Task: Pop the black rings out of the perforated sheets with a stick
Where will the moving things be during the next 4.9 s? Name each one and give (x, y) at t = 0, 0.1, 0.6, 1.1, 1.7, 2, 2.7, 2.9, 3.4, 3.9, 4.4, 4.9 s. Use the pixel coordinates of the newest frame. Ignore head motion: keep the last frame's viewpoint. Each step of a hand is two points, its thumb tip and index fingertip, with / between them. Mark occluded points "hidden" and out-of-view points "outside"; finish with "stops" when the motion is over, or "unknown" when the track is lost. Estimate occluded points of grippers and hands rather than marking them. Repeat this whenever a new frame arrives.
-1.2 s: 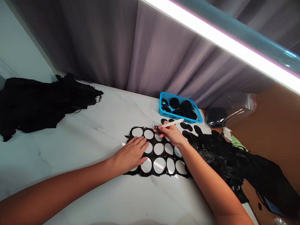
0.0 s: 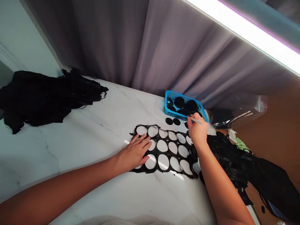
white stick: (196, 120) (197, 122) (167, 143) (164, 149) (185, 129) (195, 128) (168, 167) (165, 168) (181, 144) (167, 146) (150, 165) (166, 137)
bunch of thin black rings: hidden hidden (155, 141) (152, 143) hidden hidden (151, 161) (150, 160) (151, 156) (151, 152) (137, 161) (161, 126)
left hand: (148, 155)/(152, 144) (149, 154)/(152, 143) (145, 166)/(148, 150) (145, 169)/(149, 151) (143, 168)/(148, 152) (142, 166)/(147, 149) (139, 185)/(147, 169) (139, 184)/(147, 169) (136, 183)/(147, 171) (131, 184)/(135, 173) (130, 185)/(134, 171) (127, 185)/(135, 171)
right hand: (186, 117)/(188, 120) (182, 120)/(187, 124) (154, 147)/(159, 149) (152, 149)/(157, 153) (176, 124)/(176, 127) (178, 126)/(184, 131) (153, 167)/(160, 173) (153, 167)/(159, 173) (175, 139)/(174, 143) (152, 151)/(158, 153) (138, 166)/(143, 171) (161, 136)/(159, 140)

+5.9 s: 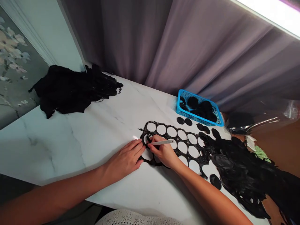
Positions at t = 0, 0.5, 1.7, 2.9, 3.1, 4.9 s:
white stick: (161, 142) (157, 158) (207, 145) (207, 146) (208, 146) outside
black sheet with open round holes: (173, 146) (173, 146) (173, 146) (173, 146) (173, 146) (245, 164)
bunch of thin black rings: (150, 139) (146, 142) (179, 148) (172, 143) (174, 144) (161, 133)
left hand: (142, 158)/(147, 148) (141, 158)/(147, 149) (181, 137)/(184, 147) (171, 135)/(175, 141) (173, 138)/(176, 141) (179, 126)/(182, 137)
right hand: (150, 144)/(154, 148) (148, 149)/(147, 154) (187, 147)/(192, 152) (189, 143)/(190, 148) (191, 144)/(191, 149) (284, 169)/(295, 174)

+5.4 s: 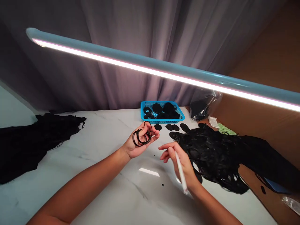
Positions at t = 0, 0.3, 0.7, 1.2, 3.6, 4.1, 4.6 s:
white stick: (181, 172) (171, 181) (173, 177) (175, 179) hidden (199, 173) (172, 163)
bunch of thin black rings: (142, 136) (149, 138) (148, 136) (148, 137) hidden hidden hidden
black sheet with filled circles: hidden hidden hidden hidden (65, 132) (89, 105) (141, 154)
left hand: (150, 125)/(150, 128) (155, 123)/(156, 129) (150, 121)/(164, 129) (152, 121)/(169, 128) (70, 125)/(66, 121) (84, 107)/(88, 110) (126, 140)/(131, 140)
right hand: (170, 148)/(163, 148) (165, 156)/(161, 156) (167, 155)/(164, 153) (169, 157)/(166, 154) unknown

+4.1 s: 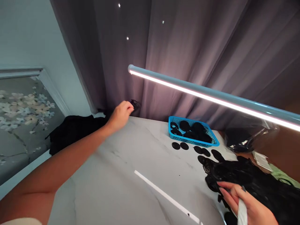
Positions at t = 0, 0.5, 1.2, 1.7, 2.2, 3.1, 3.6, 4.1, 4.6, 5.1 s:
white stick: (242, 212) (202, 186) (197, 197) outside outside (229, 172) (224, 184) (221, 202) (221, 202) (233, 202)
black sheet with filled circles: (132, 108) (166, 164) (156, 160) (144, 169) (153, 221) (150, 168) (146, 166) stops
left hand: (131, 109)/(132, 111) (158, 146)/(160, 146) (137, 143)/(137, 140) (115, 166)/(117, 157) (112, 163)/(114, 161) (170, 178)/(174, 171) (182, 199)/(191, 182) (179, 221)/(195, 205) (180, 220)/(195, 205) (181, 218)/(195, 205)
right hand: (221, 190)/(230, 201) (192, 167)/(200, 175) (183, 176)/(193, 180) (196, 206)/(199, 216) (242, 192)/(277, 211) (209, 158)/(199, 161) (203, 177)/(208, 185) (201, 200)/(209, 208) (201, 199)/(209, 207) (227, 191)/(222, 191)

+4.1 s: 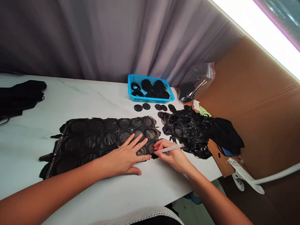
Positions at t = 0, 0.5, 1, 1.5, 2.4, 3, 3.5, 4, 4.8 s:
white stick: (170, 148) (170, 148) (177, 143) (164, 133) (171, 121) (158, 118) (158, 122) (158, 119) (154, 129)
left hand: (140, 174)/(152, 157) (141, 173)/(152, 157) (141, 172)/(152, 158) (144, 159)/(149, 142) (143, 158)/(149, 143) (143, 145)/(145, 129) (143, 145)/(146, 130) unknown
right hand: (156, 152)/(161, 156) (157, 152)/(162, 155) (174, 138)/(171, 139) (152, 136)/(153, 140) (168, 122)/(166, 125) (148, 123)/(149, 126) (148, 124)/(150, 128) (148, 124)/(151, 127) (153, 121)/(151, 124)

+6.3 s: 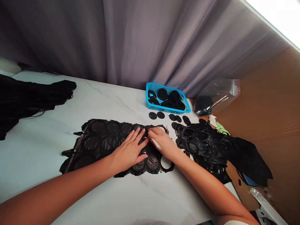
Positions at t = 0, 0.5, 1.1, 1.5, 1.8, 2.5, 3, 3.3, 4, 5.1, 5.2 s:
white stick: (156, 144) (179, 130) (165, 144) (164, 144) (159, 159) (170, 165) (169, 164) (164, 177) (156, 165) (152, 182) (170, 144)
left hand: (147, 155)/(150, 138) (146, 165)/(149, 147) (143, 170)/(151, 153) (144, 169)/(151, 153) (144, 169)/(151, 154) (141, 189)/(153, 172) (141, 188)/(154, 172) (141, 188)/(153, 172) (125, 196)/(137, 176) stops
right hand: (150, 135)/(149, 138) (166, 130)/(166, 133) (153, 148)/(158, 153) (153, 149)/(157, 154) (157, 145)/(155, 148) (156, 167)/(159, 173) (156, 167)/(157, 172) (154, 171)/(153, 175) (142, 168)/(140, 171) (149, 161)/(145, 165) (160, 144)/(157, 146)

